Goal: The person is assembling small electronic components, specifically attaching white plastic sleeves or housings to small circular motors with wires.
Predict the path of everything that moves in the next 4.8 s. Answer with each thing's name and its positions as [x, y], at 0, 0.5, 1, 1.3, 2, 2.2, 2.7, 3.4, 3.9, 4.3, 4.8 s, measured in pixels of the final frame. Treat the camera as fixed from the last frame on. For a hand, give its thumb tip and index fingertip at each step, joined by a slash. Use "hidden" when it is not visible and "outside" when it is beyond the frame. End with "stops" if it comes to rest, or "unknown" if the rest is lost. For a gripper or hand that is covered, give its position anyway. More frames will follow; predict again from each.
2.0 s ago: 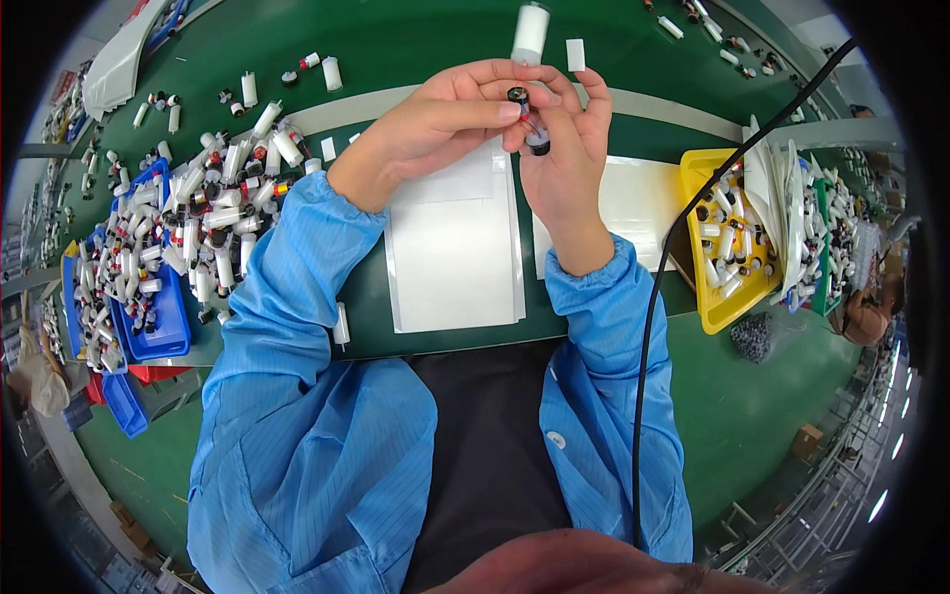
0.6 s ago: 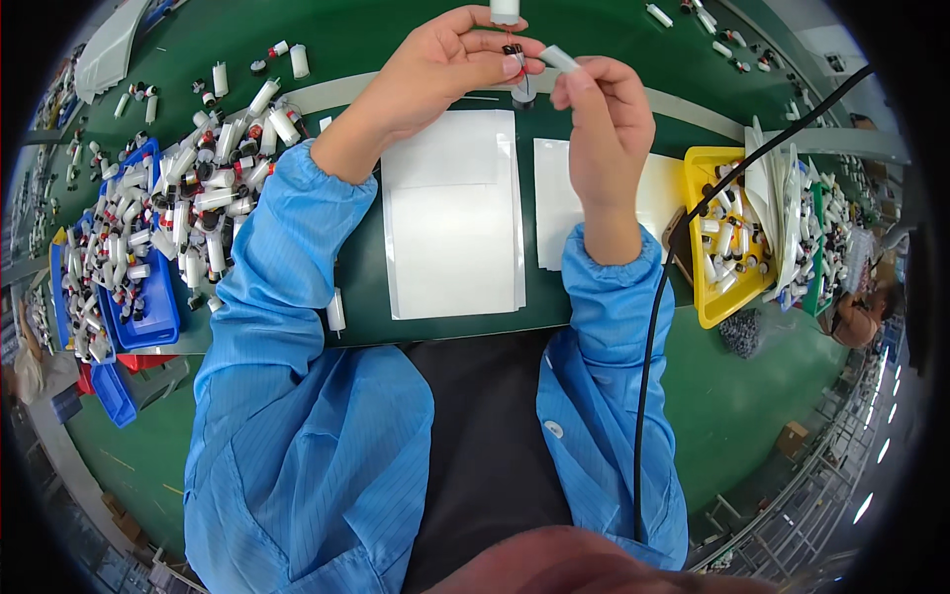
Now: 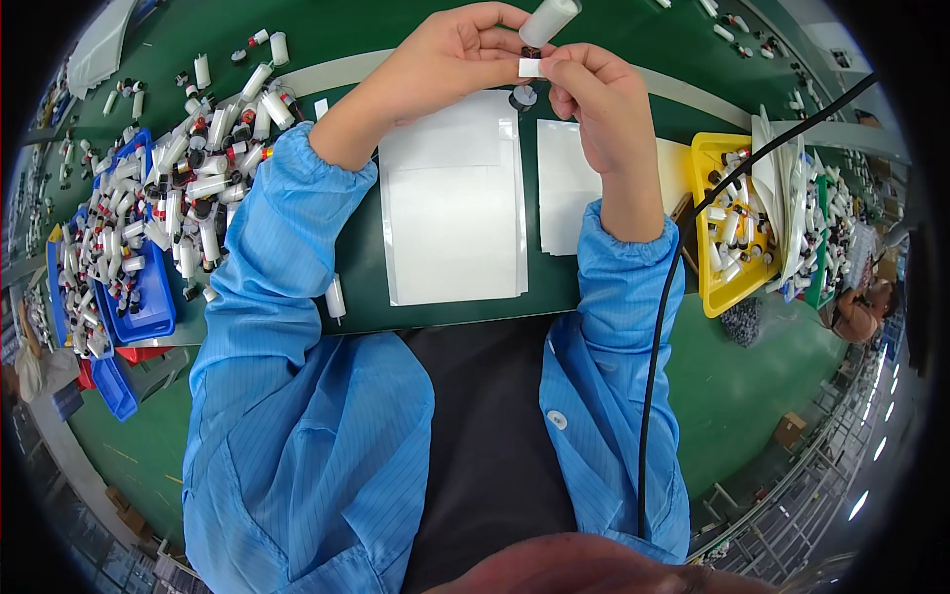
white cylinder wired assembly: [549, 19] [562, 15] [560, 36] outside [212, 21] stops
white cylinder wired assembly: hidden hidden hidden hidden outside outside outside outside outside outside [485, 17]
small white adhesive strip: hidden hidden hidden hidden hidden hidden hidden [561, 21] [562, 40] [574, 34] [519, 69]
left hand: [531, 64]/[548, 38] [532, 65]/[550, 44] [531, 71]/[551, 51] outside outside outside outside [471, 23]/outside [498, 40]/[507, 14] [501, 32]/outside [509, 63]/[530, 30]
right hand: [550, 60]/[544, 63] [549, 61]/[547, 62] [551, 67]/[559, 43] [522, 128]/[514, 110] [519, 165]/[516, 152] [516, 166]/[516, 153] [515, 165]/[520, 150] [500, 73]/[562, 36] [534, 76]/[564, 58] [545, 69]/[584, 49] [545, 75]/[540, 67]

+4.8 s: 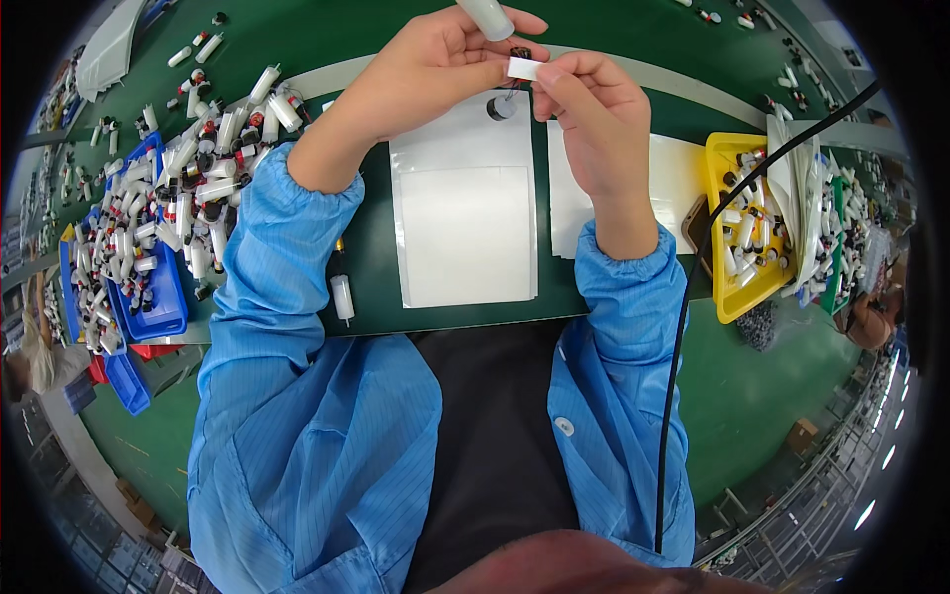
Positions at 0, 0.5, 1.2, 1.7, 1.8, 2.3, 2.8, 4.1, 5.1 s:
white cylinder wired assembly: [487, 16] [492, 25] outside [210, 38] stops
white cylinder wired assembly: hidden hidden outside outside outside outside outside outside [501, 9]
small white adhesive strip: hidden hidden hidden hidden hidden hidden [416, 195] [548, 52] [524, 65]
left hand: [514, 62]/[535, 28] [513, 77]/[534, 41] outside outside outside outside outside [500, 52]/[523, 25] [512, 68]/[539, 46]
right hand: [551, 74]/[546, 66] [537, 74]/[541, 62] [416, 204]/[411, 177] [421, 213]/[416, 197] [418, 213]/[414, 192] [420, 212]/[416, 192] [416, 206]/[429, 174] [566, 69]/[565, 53] [552, 55]/[546, 55]

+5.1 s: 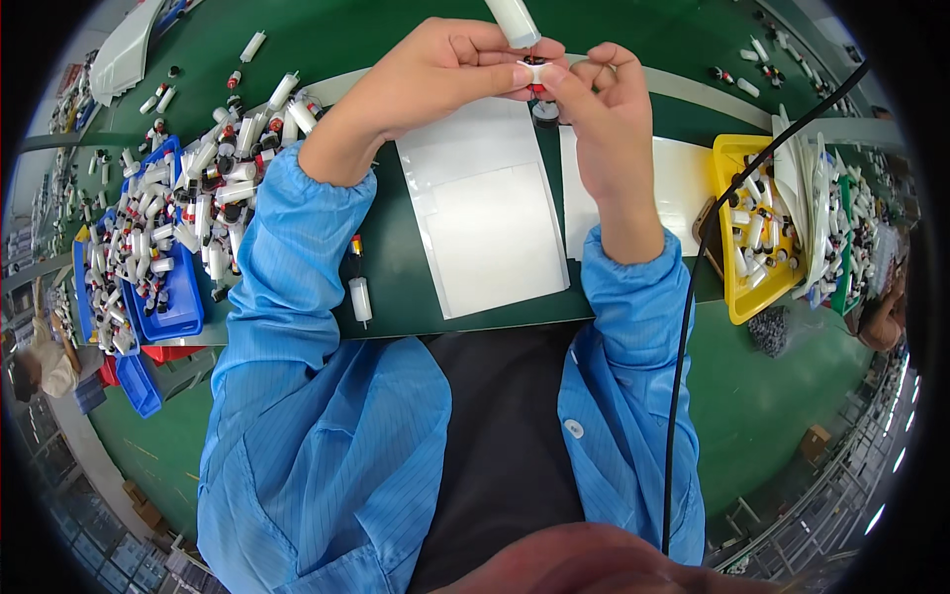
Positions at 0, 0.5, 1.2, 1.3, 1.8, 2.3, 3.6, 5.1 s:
white cylinder wired assembly: [512, 19] outside [263, 21] stops
white cylinder wired assembly: hidden hidden outside outside outside outside [528, 36] hidden
small white adhesive strip: hidden hidden hidden hidden [552, 49] [594, 39] [552, 78] hidden
left hand: [523, 76]/[549, 54] [304, 18]/outside outside outside outside/[514, 7] [537, 64]/[553, 29] [537, 74]/[561, 49] outside
right hand: [561, 62]/[556, 63] [456, 209]/[447, 185] [457, 208]/[457, 200] [456, 211]/[460, 202] [520, 97]/[557, 72] [555, 83]/[600, 54] [574, 84]/[570, 74] [476, 201]/[464, 188]

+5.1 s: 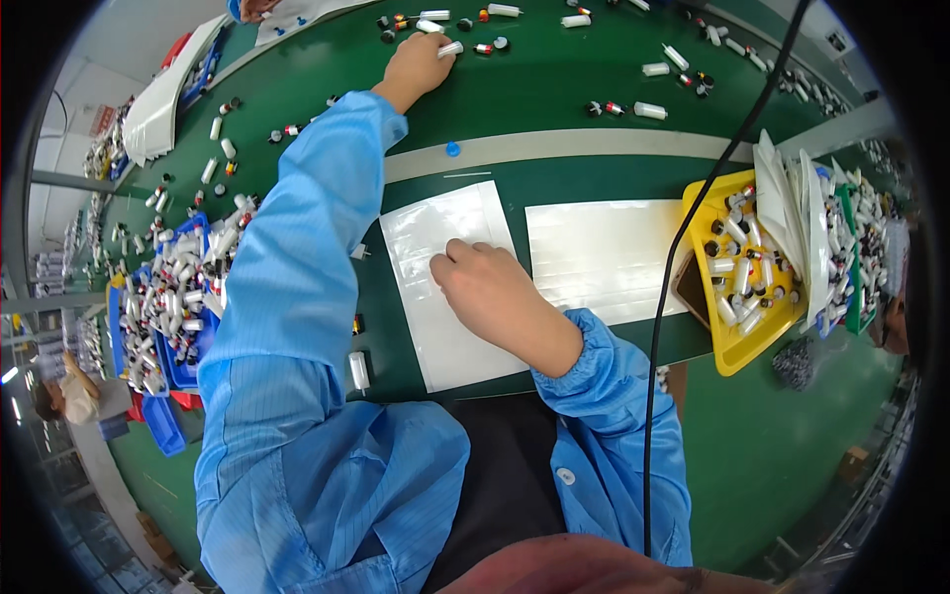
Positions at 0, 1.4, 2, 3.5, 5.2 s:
white cylinder wired assembly: [450, 50] [430, 124] [427, 130] [358, 113] [308, 179]
white sticker backing sheet: [457, 287] [441, 306] stops
left hand: [454, 57]/[448, 43] [476, 163]/[492, 122] [474, 164]/[487, 131] [349, 116]/[355, 91] [421, 112]/[473, 141]
right hand: [458, 284]/[447, 272] [498, 186]/[523, 155] [528, 174]/[528, 156] [456, 282]/[451, 271] [462, 225]/[500, 168]

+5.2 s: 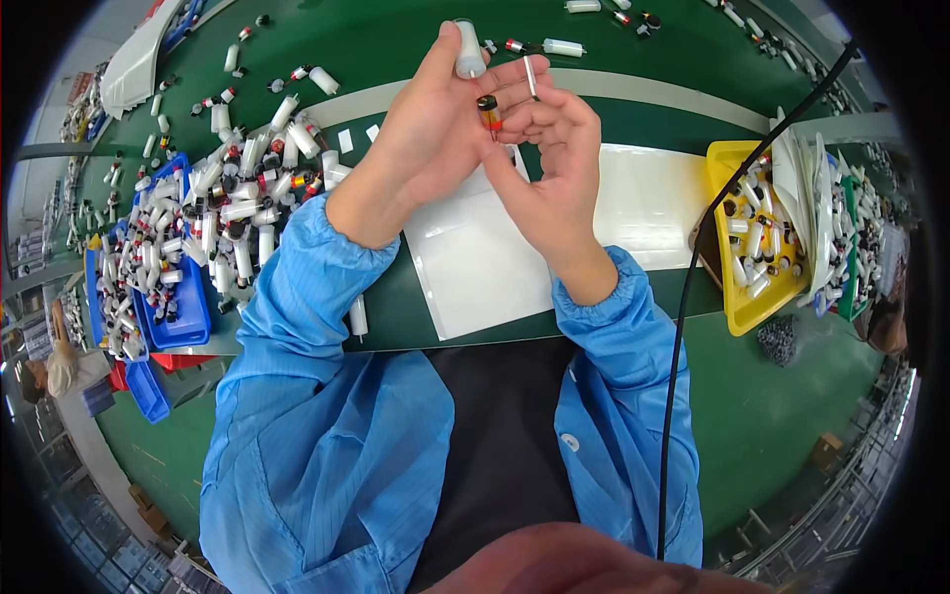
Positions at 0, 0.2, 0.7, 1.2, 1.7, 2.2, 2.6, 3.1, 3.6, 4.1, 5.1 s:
white cylinder wired assembly: [468, 49] [469, 48] [471, 42] [484, 58] [487, 66] [462, 69] [376, 55] [294, 53] stops
white cylinder wired assembly: [563, 48] [563, 48] [563, 48] [563, 48] [563, 48] [563, 48] [563, 48] outside [449, 35] [482, 29] [491, 75]
small white adhesive strip: [530, 77] [553, 71] [563, 73] [536, 106] [529, 107] [491, 90] hidden hidden hidden hidden hidden
small white adhesive strip: hidden hidden hidden hidden hidden hidden hidden hidden [522, 90] [552, 90] [531, 109]
white sticker backing sheet: [478, 238] [478, 238] [478, 238] [478, 238] [478, 238] [478, 238] [478, 238] [467, 221] [472, 230] stops
left hand: [451, 25]/[508, 60] [471, 41]/[522, 62] [514, 88]/[527, 55] [517, 102]/[539, 69] [521, 110]/[541, 80] [469, 79]/[479, 52] [360, 47]/[353, 15] [466, 24]/[460, 22] [453, 26]/[503, 55] [513, 87]/[523, 53] [526, 113]/[539, 88]
right hand: [487, 150]/[536, 91] [512, 129]/[558, 85] [525, 122]/[570, 85] [566, 110]/[553, 99] [546, 107]/[545, 99] [517, 126]/[511, 116] [479, 213]/[471, 205] [480, 215]/[475, 205] [494, 137]/[538, 103] [527, 129]/[568, 100] [542, 113]/[549, 105]

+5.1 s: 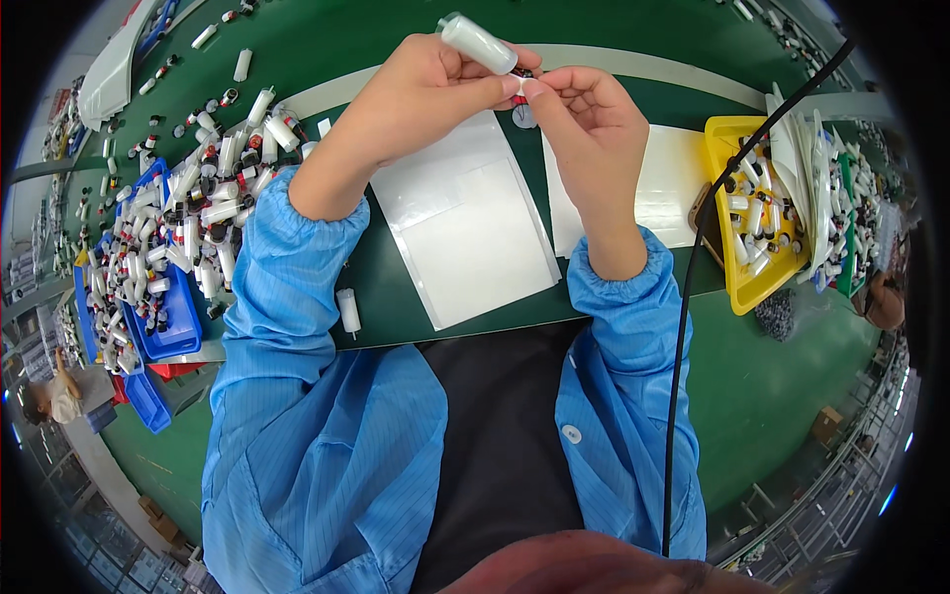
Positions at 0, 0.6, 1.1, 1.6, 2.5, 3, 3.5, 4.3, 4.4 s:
white cylinder wired assembly: [478, 43] [315, 43] [240, 60] stops
white cylinder wired assembly: hidden hidden outside outside [455, 23] [477, 15] [482, 11] [498, 28] [500, 29]
small white adhesive strip: hidden hidden hidden hidden [505, 91] [540, 70] [556, 75] [526, 86] [523, 86]
white sticker backing sheet: [465, 221] [465, 221] [460, 205] [458, 199] [468, 213] stops
left hand: [516, 90]/[529, 63] [349, 17]/outside outside outside [430, 2]/[486, 15] [496, 49]/[536, 28] [516, 81]/[520, 28] [522, 82]/[541, 43] [521, 85]/[537, 39]
right hand: [533, 89]/[540, 81] [482, 168]/[472, 153] [485, 189]/[478, 178] [488, 196]/[485, 177] [488, 131]/[530, 95] [510, 115]/[557, 81] [533, 109]/[577, 84] [551, 89]/[544, 82] [548, 88]/[542, 79]

